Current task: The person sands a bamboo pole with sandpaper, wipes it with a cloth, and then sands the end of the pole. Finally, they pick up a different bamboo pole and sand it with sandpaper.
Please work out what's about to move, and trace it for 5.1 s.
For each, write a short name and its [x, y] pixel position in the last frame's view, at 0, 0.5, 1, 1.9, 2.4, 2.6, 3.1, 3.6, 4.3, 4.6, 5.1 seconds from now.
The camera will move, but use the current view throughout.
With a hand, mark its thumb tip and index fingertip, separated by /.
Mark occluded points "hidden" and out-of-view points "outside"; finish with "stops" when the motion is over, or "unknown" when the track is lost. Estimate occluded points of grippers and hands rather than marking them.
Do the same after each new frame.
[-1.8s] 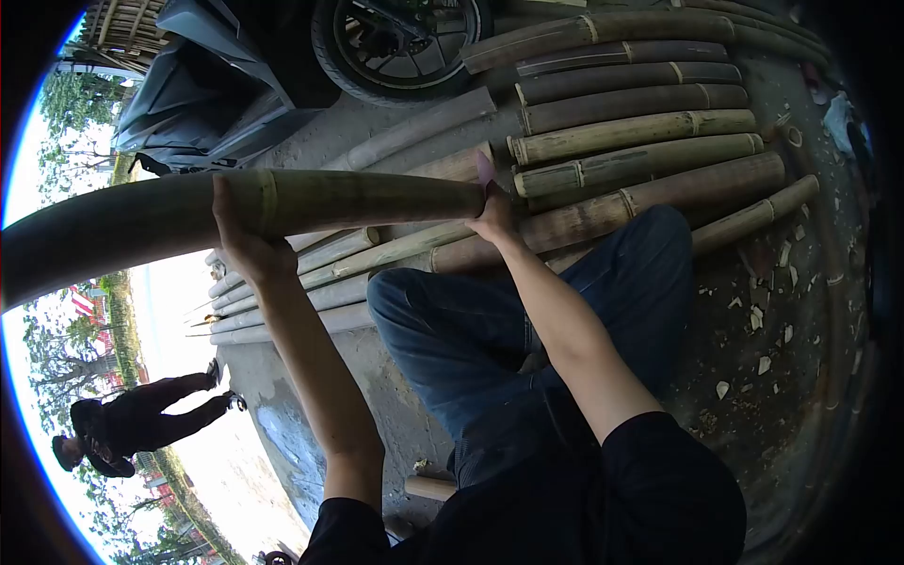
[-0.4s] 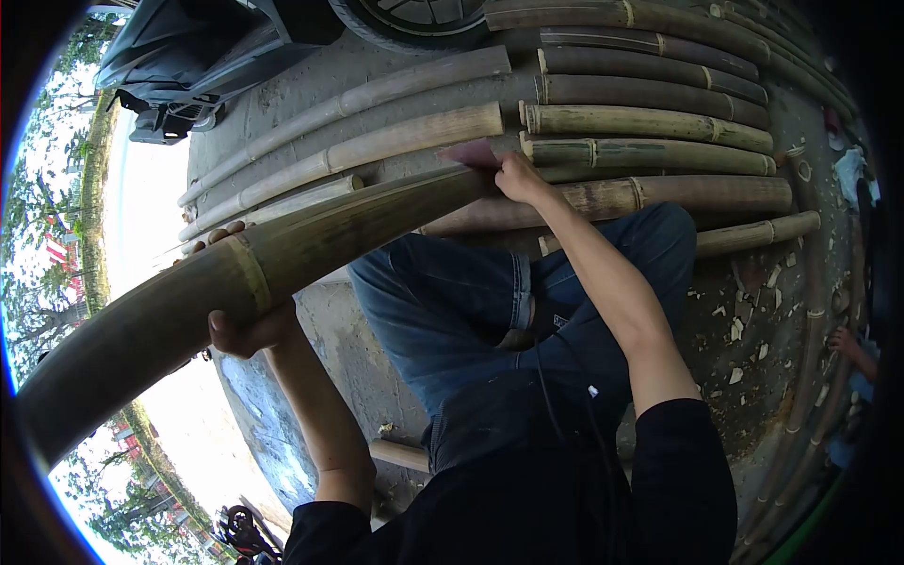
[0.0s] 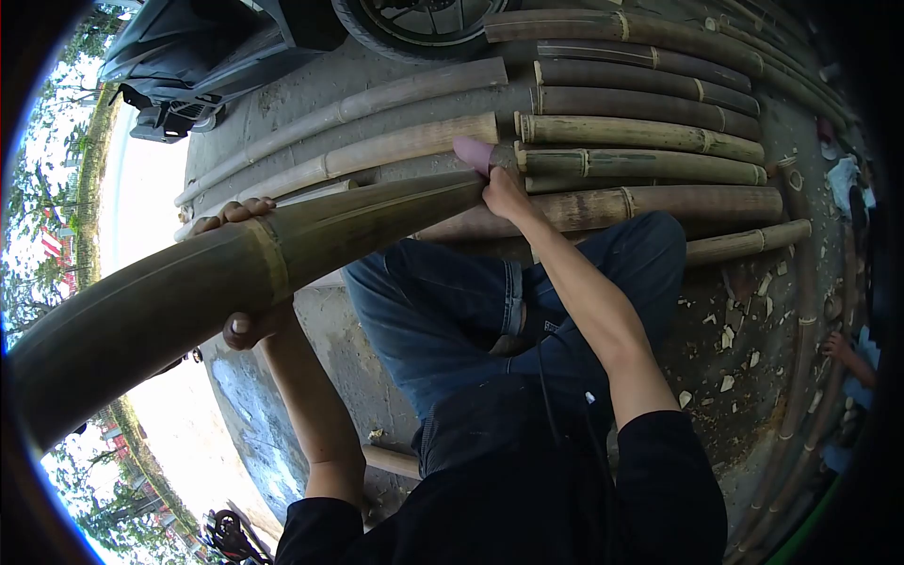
thick green-brown bamboo pole: [271, 254] [271, 216] [258, 213] [276, 194] [266, 200] [268, 200] [279, 148] [254, 264] [262, 261] [253, 294] [234, 298]
purple sandpaper sheet with pale backing: [475, 154] [477, 168] [469, 164] [479, 169] [490, 154] [495, 154] [497, 158] [462, 199] [465, 205] [451, 199] [423, 201]
left hand: [239, 328]/[204, 215] [212, 202]/[190, 202] [199, 239]/[168, 182] [241, 165]/[218, 174] [222, 237]/[197, 171] [222, 248]/[196, 164] [343, 130]/[282, 131] [301, 253]/[276, 216] [341, 254]/[285, 208] [294, 288]/[266, 246] [315, 285]/[278, 241]
right hand: [490, 186]/[486, 180] [487, 195]/[478, 174] [487, 192]/[485, 187] [493, 195]/[482, 169] [472, 189]/[470, 177] [376, 199]/[365, 178] [503, 187]/[496, 164] [478, 229]/[472, 225] [479, 231]/[476, 209] [473, 217]/[470, 213] [428, 244]/[418, 225]

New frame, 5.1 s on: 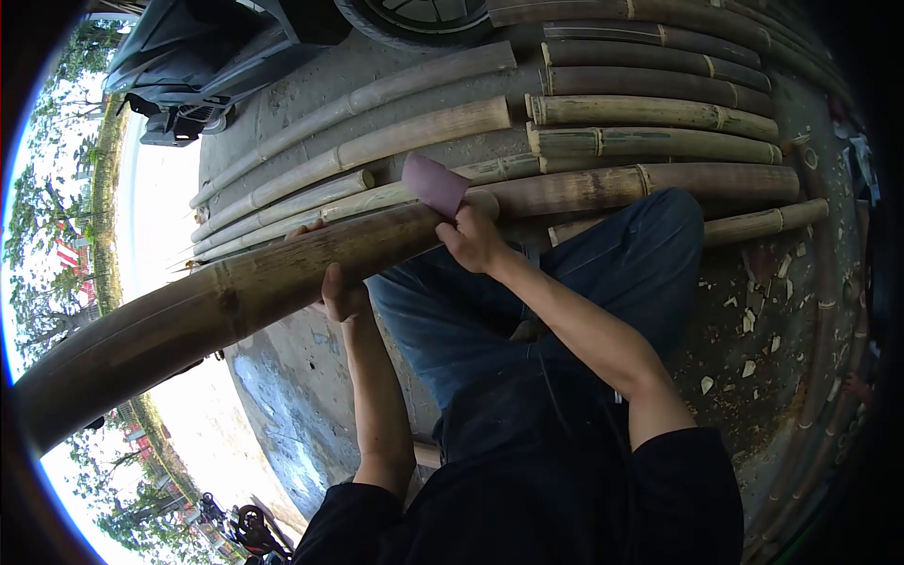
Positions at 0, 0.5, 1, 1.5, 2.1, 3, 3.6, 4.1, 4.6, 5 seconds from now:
thick green-brown bamboo pole: [247, 290] [247, 274] [258, 258] [259, 224] [357, 79] [269, 206] [194, 143] [224, 57] [250, 93] [264, 117]
purple sandpaper sheet with pale backing: [435, 185] [469, 195] [306, 170] [438, 167] [431, 10] [411, 251] [649, 200] [411, 60] [480, 151] [417, 115]
left hand: [329, 272]/[291, 231] [183, 295]/[150, 255] [210, 312]/[150, 208] [198, 290]/[168, 162] [484, 189]/[426, 137] [65, 379]/[63, 257] unknown
right hand: [442, 228]/[431, 210] [464, 253]/[461, 206] [311, 296]/[309, 235] [417, 253]/[414, 193] [313, 177]/[321, 55] [462, 200]/[414, 181] [653, 197]/[640, 181] [367, 114]/[371, 60] [486, 141]/[473, 135] [422, 113]/[403, 93]

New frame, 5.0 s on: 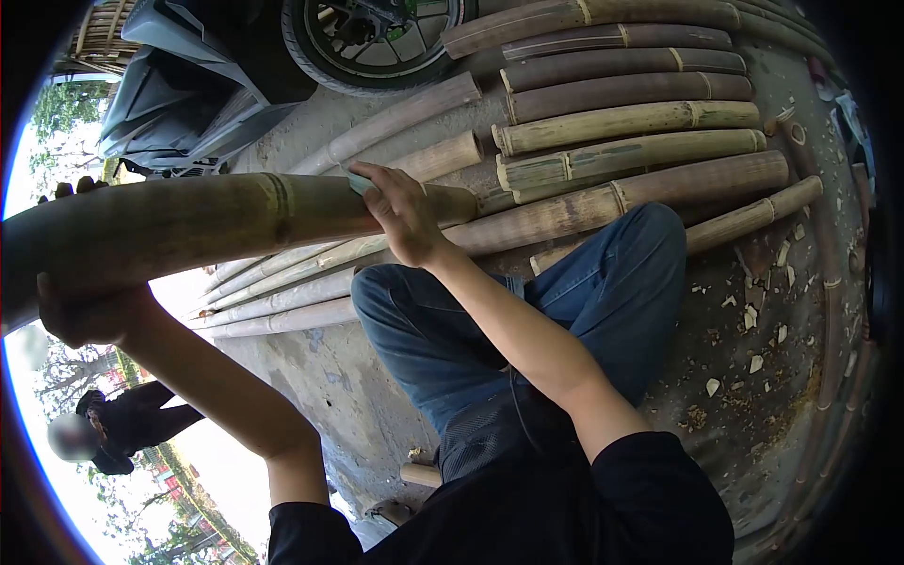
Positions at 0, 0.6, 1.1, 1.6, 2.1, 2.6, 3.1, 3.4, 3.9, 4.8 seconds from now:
thick green-brown bamboo pole: [233, 218] [224, 249] [222, 256] [235, 270] [232, 255] [226, 239] [203, 246] [185, 236] [205, 214] [207, 201]
purple sandpaper sheet with pale backing: [367, 191] [452, 197] [445, 197] [385, 214] [343, 232] [310, 226] [373, 213] [265, 223] [388, 197] [252, 201]
left hand: [45, 277]/[59, 196] [71, 332]/[70, 249] [78, 340]/[76, 268] [86, 375]/[74, 286] [78, 350]/[71, 261] [57, 279]/[65, 249] [216, 239]/[212, 204] [216, 196]/[210, 194] [208, 184]/[204, 183] [176, 215]/[211, 178]
right hand: [368, 192]/[354, 168] [441, 179]/[440, 178] [437, 188]/[435, 178] [376, 214]/[366, 198] [347, 260]/[326, 199] [279, 294]/[289, 196] [359, 234]/[362, 184] [267, 252]/[248, 190] [371, 234]/[383, 177] [262, 255]/[247, 169]

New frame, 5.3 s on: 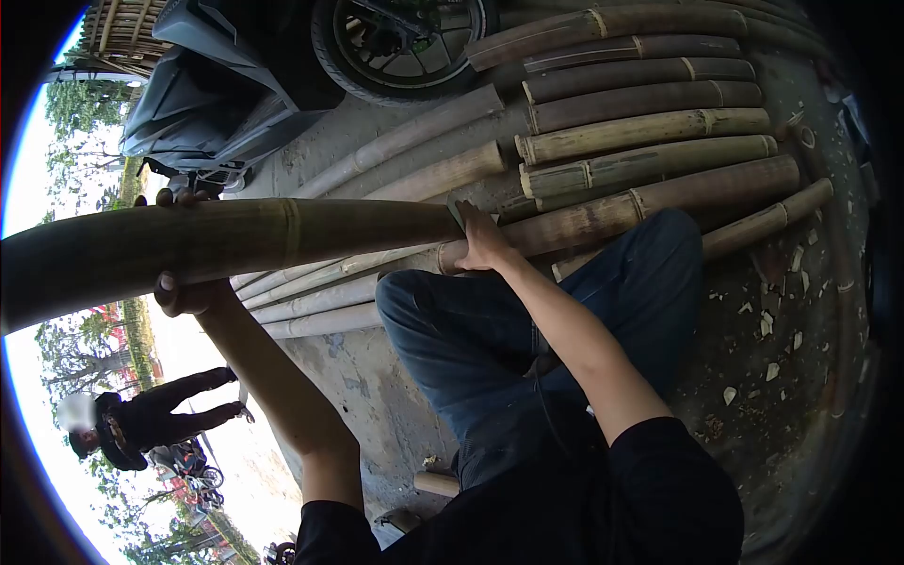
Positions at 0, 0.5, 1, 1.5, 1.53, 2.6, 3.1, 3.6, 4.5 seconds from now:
thick green-brown bamboo pole: [254, 236] [231, 251] [251, 240] [265, 201] [263, 199] [260, 172] [249, 215] [269, 215] [268, 182]
purple sandpaper sheet with pale backing: [459, 216] [279, 232] [272, 221] [475, 193] [476, 193] [348, 170] [436, 191] [385, 198] [320, 183]
left hand: [163, 279]/[142, 199] [145, 261]/[155, 231] [164, 286]/[165, 209] [154, 210]/[180, 169] [154, 204]/[178, 166] [269, 170]/[271, 133] [171, 207]/[191, 187] [245, 187]/[230, 187] [243, 146]/[255, 154]
right hand: [456, 256]/[455, 200] [289, 273]/[265, 210] [293, 267]/[254, 195] [463, 227]/[470, 181] [459, 226]/[468, 179] [341, 208]/[351, 146] [425, 229]/[439, 178] [379, 238]/[387, 180] [310, 244]/[303, 162]

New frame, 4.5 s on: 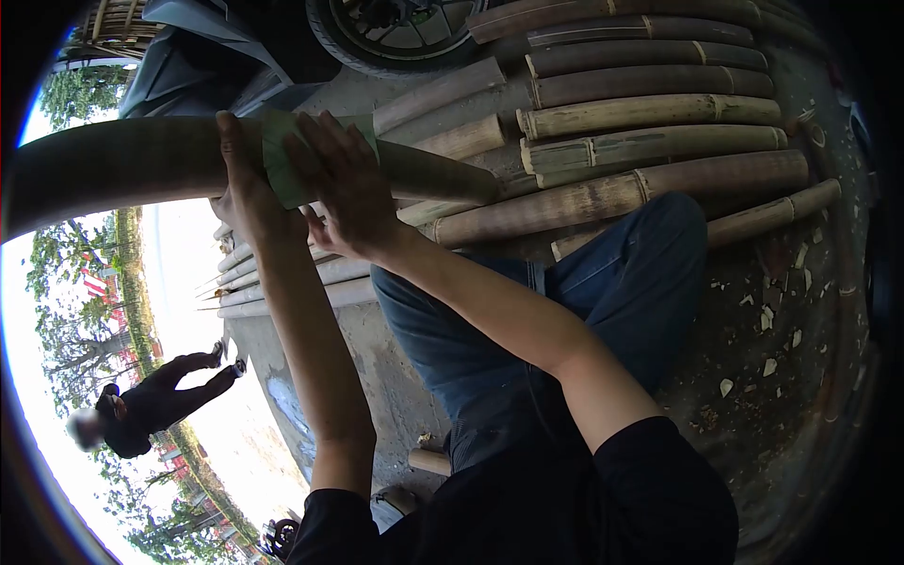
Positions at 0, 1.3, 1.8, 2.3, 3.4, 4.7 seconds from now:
thick green-brown bamboo pole: [254, 157] [234, 187] [231, 201] [229, 229] [262, 300] [229, 284]
purple sandpaper sheet with pale backing: [308, 157] [440, 171] [347, 183] [424, 176] [490, 187] [436, 163]
left hand: [226, 121]/[242, 129] [130, 200]/[148, 160] [130, 212]/[148, 185] [138, 246]/[149, 225] [180, 354]/[185, 317] [182, 365]/[110, 260]
right hand: [299, 220]/[289, 134] [423, 206]/[438, 152] [346, 229]/[334, 166] [413, 209]/[415, 161] [495, 170]/[498, 138] [429, 191]/[413, 144]

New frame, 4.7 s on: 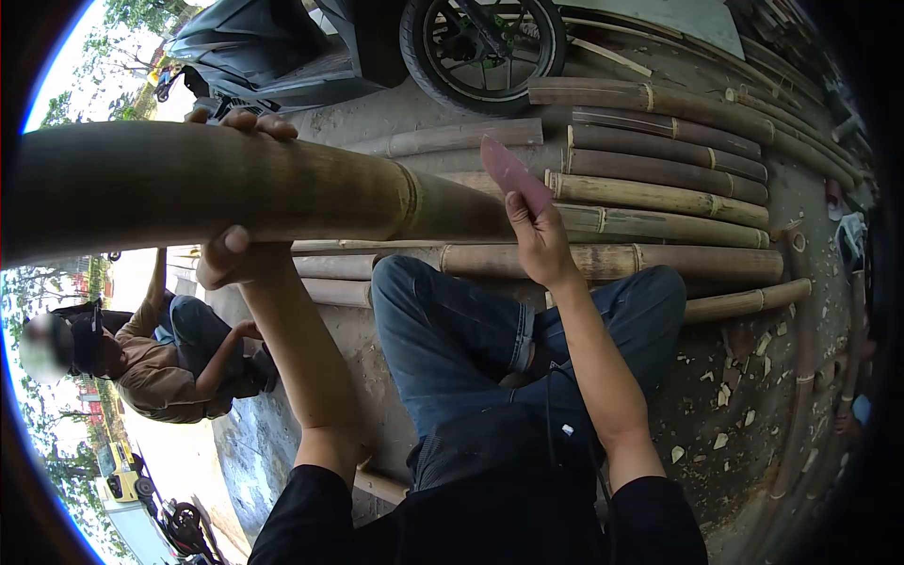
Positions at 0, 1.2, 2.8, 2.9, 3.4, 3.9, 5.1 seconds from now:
thick green-brown bamboo pole: [325, 192] [458, 126] [468, 95] [463, 89] [455, 90] [431, 95] [514, 93]
purple sandpaper sheet with pale backing: [514, 177] [502, 120] [509, 134] [504, 109] [499, 127] [473, 155] [534, 164]
left hand: [230, 249]/[200, 109] outside outside outside outside outside outside
right hand: [506, 194]/[496, 157] [481, 140]/[500, 85] [499, 161]/[464, 132] [492, 156]/[451, 128] [498, 169]/[455, 148] [481, 188]/[452, 155] [503, 184]/[486, 154]

